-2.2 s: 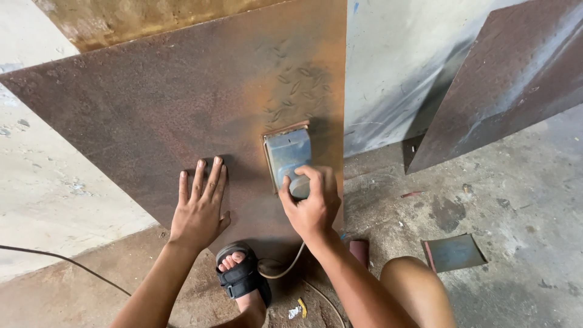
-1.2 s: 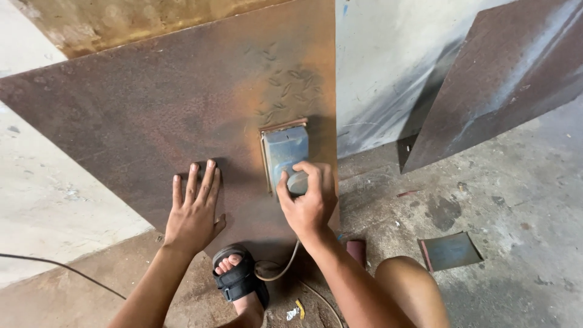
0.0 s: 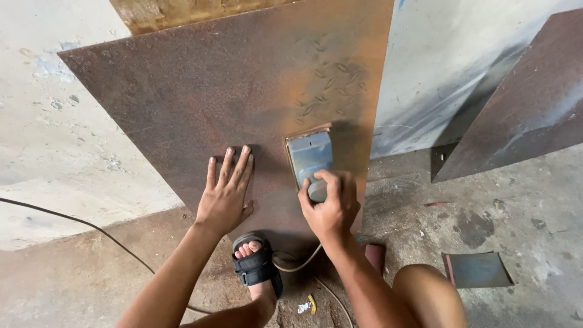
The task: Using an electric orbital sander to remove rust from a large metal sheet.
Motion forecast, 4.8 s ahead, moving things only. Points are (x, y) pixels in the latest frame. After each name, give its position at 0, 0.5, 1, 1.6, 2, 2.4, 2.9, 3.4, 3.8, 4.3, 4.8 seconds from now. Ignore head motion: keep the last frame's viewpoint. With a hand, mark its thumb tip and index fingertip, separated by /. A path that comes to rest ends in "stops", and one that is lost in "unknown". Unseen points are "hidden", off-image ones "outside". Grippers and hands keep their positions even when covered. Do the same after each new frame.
blue electric orbital sander: (312, 167) (312, 167) (306, 174) (304, 175) (303, 171) (304, 168) (307, 162) (304, 160) (307, 157) (309, 154) (304, 151)
right hand: (310, 179)/(319, 175) (312, 178)/(320, 174) (303, 188)/(310, 184) (302, 186)/(309, 182) (300, 182)/(308, 178) (305, 176)/(312, 173) (308, 169)/(316, 167) (306, 166)/(312, 164) (308, 163)/(315, 161) (310, 160)/(317, 158) (305, 157)/(311, 154)

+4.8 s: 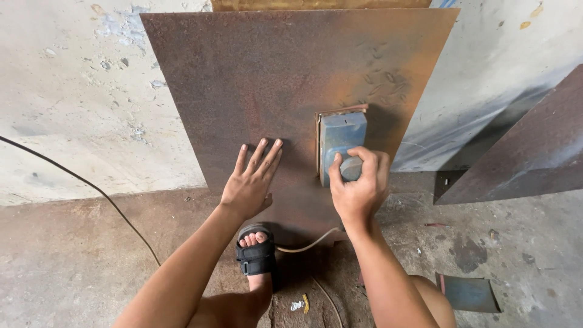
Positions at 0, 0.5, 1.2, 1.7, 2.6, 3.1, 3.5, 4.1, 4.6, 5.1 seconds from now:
blue electric orbital sander: (343, 149) (344, 146) (348, 138) (352, 132) (358, 120) (371, 110) (376, 101) (379, 94) (380, 87) (380, 80)
right hand: (342, 155)/(351, 153) (345, 150)/(354, 148) (353, 140)/(362, 137) (357, 131)/(368, 129) (364, 117)/(375, 113) (378, 105)/(391, 101) (386, 94)/(403, 89) (392, 83)/(409, 78) (392, 75)/(409, 69) (391, 66)/(410, 59)

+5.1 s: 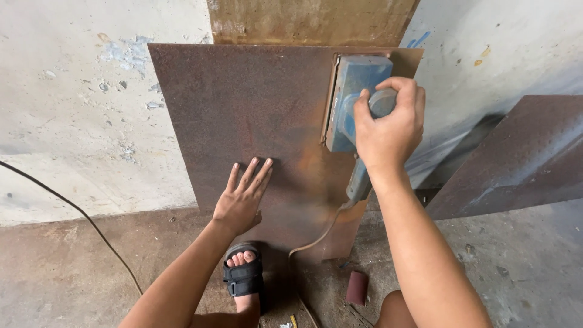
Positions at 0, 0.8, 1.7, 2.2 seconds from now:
right hand: (368, 95)/(384, 90) (361, 95)/(374, 89) (370, 87)/(386, 82) (357, 103)/(369, 97)

